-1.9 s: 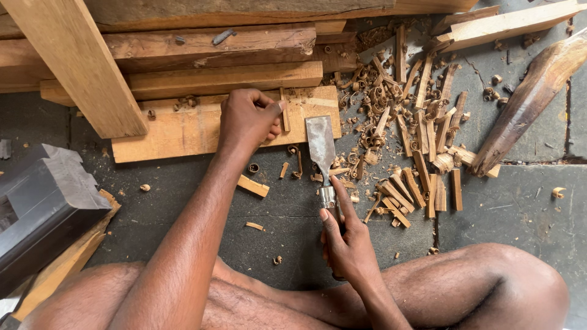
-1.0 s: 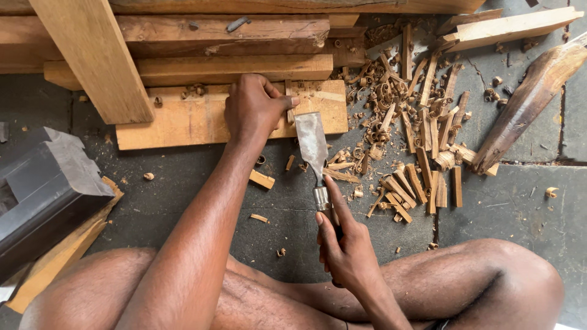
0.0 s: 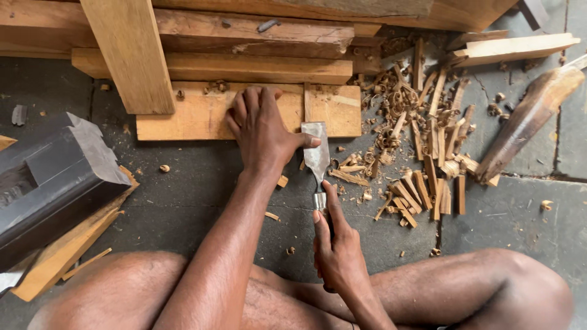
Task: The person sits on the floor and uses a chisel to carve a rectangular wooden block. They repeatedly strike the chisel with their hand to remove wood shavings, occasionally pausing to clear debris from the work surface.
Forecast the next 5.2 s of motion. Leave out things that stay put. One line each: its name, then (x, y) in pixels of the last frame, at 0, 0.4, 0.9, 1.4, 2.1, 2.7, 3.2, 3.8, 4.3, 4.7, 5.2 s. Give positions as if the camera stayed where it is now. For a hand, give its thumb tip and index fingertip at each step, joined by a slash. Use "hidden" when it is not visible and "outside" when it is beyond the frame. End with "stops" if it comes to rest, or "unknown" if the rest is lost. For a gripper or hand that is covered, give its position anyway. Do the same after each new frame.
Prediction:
wide chisel with wooden handle: (320, 200) (319, 186) (314, 150) (371, 186) (353, 188) (334, 184) (322, 180) (321, 172) (321, 155) (357, 199) (342, 186)
thin wooden strip: (307, 104) (307, 104) (310, 99) (312, 94) (302, 107) (301, 97) (304, 89) (304, 89) (304, 89) (307, 94) (311, 100)
left hand: (321, 146)/(276, 94) (322, 125)/(271, 85) (308, 94)/(260, 61) (279, 90)/(318, 78) (302, 102)/(295, 100) (307, 92)/(287, 101) (318, 133)/(271, 81) (323, 124)/(271, 82) (320, 97)/(274, 65) (313, 93)/(298, 82) (305, 96)/(300, 89)
right hand: (315, 213)/(327, 178) (315, 200)/(329, 164) (310, 164)/(324, 133) (368, 199)/(379, 171) (348, 204)/(361, 169) (328, 202)/(341, 165) (319, 195)/(328, 161) (318, 180)/(329, 149) (318, 159)/(335, 128) (352, 209)/(364, 175) (337, 199)/(349, 168)

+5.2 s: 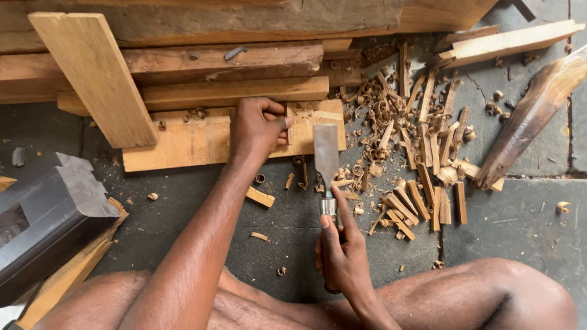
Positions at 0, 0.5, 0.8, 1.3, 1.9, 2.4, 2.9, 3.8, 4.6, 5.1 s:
wide chisel with wooden handle: (328, 206) (310, 210) (310, 213) (310, 206) (305, 181) (367, 184) (376, 198) (366, 196) (319, 214) (307, 215)
thin wooden strip: (289, 124) (280, 120) (291, 124) (291, 124) (291, 124) (291, 124) (325, 135) (267, 125) (280, 120) (280, 119)
left hand: (286, 118)/(282, 112) (285, 116)/(276, 123) (302, 155)/(272, 122) (305, 151)/(281, 147) (293, 120)/(277, 128) (281, 120)/(296, 107) (328, 129)/(324, 104) (264, 137)/(265, 126) (293, 122)/(277, 123) (292, 123)/(276, 124)
right hand: (323, 220)/(335, 187) (306, 227)/(316, 192) (308, 225)/(317, 192) (307, 218)/(318, 186) (299, 182)/(315, 150) (365, 197)/(370, 173) (375, 204)/(378, 178) (361, 203)/(368, 176) (311, 234)/(325, 189) (301, 235)/(314, 192)

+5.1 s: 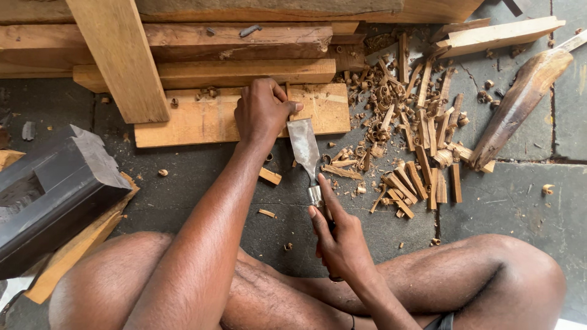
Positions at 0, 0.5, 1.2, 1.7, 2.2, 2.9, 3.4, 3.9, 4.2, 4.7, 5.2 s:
wide chisel with wooden handle: (315, 194) (313, 190) (300, 151) (330, 194) (318, 195) (310, 192) (306, 164) (355, 169) (351, 194) (340, 191) (321, 189)
thin wooden strip: (289, 102) (291, 101) (289, 98) (287, 95) (292, 100) (286, 97) (286, 97) (286, 97) (289, 90) (292, 100) (291, 100)
left hand: (300, 107)/(284, 107) (316, 148)/(258, 88) (302, 97)/(238, 61) (301, 103)/(284, 106) (298, 106)/(288, 109) (317, 145)/(278, 119) (306, 113)/(282, 114) (301, 109)/(279, 106) (303, 98)/(282, 88) (291, 98)/(286, 98) (294, 102)/(277, 106)
right hand: (309, 212)/(321, 173) (310, 206)/(319, 173) (292, 160)/(309, 126) (326, 211)/(339, 171) (313, 212)/(322, 174) (305, 202)/(317, 167) (298, 169)/(310, 138) (346, 179)/(366, 147) (346, 202)/(359, 173) (335, 204)/(348, 170) (315, 204)/(324, 168)

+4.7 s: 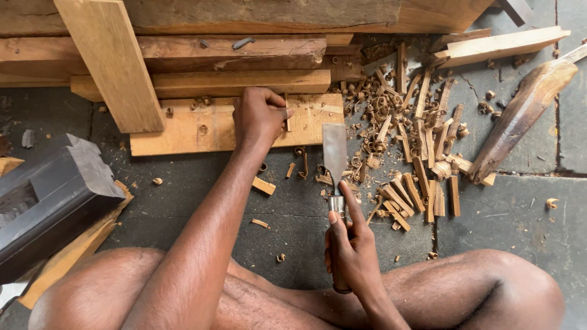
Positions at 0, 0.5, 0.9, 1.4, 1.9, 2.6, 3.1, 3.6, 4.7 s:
wide chisel with wooden handle: (337, 204) (318, 202) (313, 207) (311, 206) (307, 193) (343, 179) (346, 199) (341, 196) (337, 194)
left hand: (289, 109)/(284, 109) (292, 113)/(275, 117) (296, 113)/(276, 118) (314, 161)/(263, 114) (315, 144)/(262, 116) (273, 99)/(263, 103) (289, 114)/(281, 110) (290, 112)/(284, 107) (142, 221)/(152, 215)
right hand: (331, 217)/(345, 182) (311, 216)/(321, 179) (308, 218)/(319, 181) (305, 213)/(319, 179) (302, 206)/(316, 171) (335, 191)/(349, 159) (341, 211)/(355, 178) (336, 209)/(348, 178) (328, 209)/(344, 171)

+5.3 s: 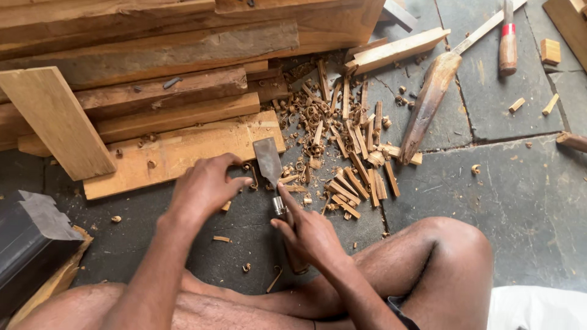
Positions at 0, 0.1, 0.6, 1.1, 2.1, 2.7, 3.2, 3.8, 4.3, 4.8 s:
wide chisel with wooden handle: (280, 205) (286, 204) (284, 205) (284, 205) (284, 205) (284, 205) (284, 205) (289, 203) (282, 201) (264, 211)
thin wooden strip: hidden hidden (352, 198) (346, 195) (305, 194) (299, 197) (290, 189) (225, 140) (225, 133) (223, 130)
small orange wooden block: (226, 205) (226, 205) (226, 205) (230, 205) (267, 224) stops
left hand: (251, 185)/(237, 165) (245, 179)/(231, 160) (242, 175)/(226, 159) (232, 220)/(215, 185) (311, 204)/(302, 184) (304, 197)/(294, 193) (291, 185)/(291, 184) (224, 131)/(222, 129) (230, 129)/(221, 128) (230, 130)/(216, 136)
right hand: (276, 223)/(283, 184) (287, 222)/(288, 191) (348, 216)/(355, 206) (348, 197)/(347, 185) (311, 205)/(310, 197) (306, 205)/(307, 202) (333, 186)/(314, 193) (289, 232)/(300, 210) (281, 232)/(295, 195) (267, 243)/(275, 202)

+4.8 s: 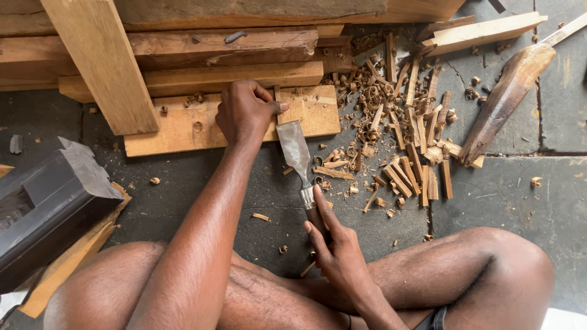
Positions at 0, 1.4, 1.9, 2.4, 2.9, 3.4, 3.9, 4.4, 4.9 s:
wide chisel with wooden handle: (309, 196) (291, 145) (333, 191) (322, 196) (314, 197) (305, 200) (294, 196) (295, 152) (345, 186)
left hand: (283, 104)/(268, 109) (286, 98)/(260, 99) (285, 105)/(270, 107) (280, 104)/(274, 106) (282, 110)/(269, 113) (290, 111)/(269, 115) (300, 149)/(255, 105) (293, 104)/(260, 97) (293, 105)/(270, 94)
right hand: (307, 229)/(320, 189) (285, 167)/(304, 133) (325, 214)/(346, 175) (316, 224)/(334, 181) (310, 223)/(325, 184) (303, 224)/(316, 186) (295, 212)/(304, 177) (291, 168)/(304, 136) (341, 202)/(357, 168)

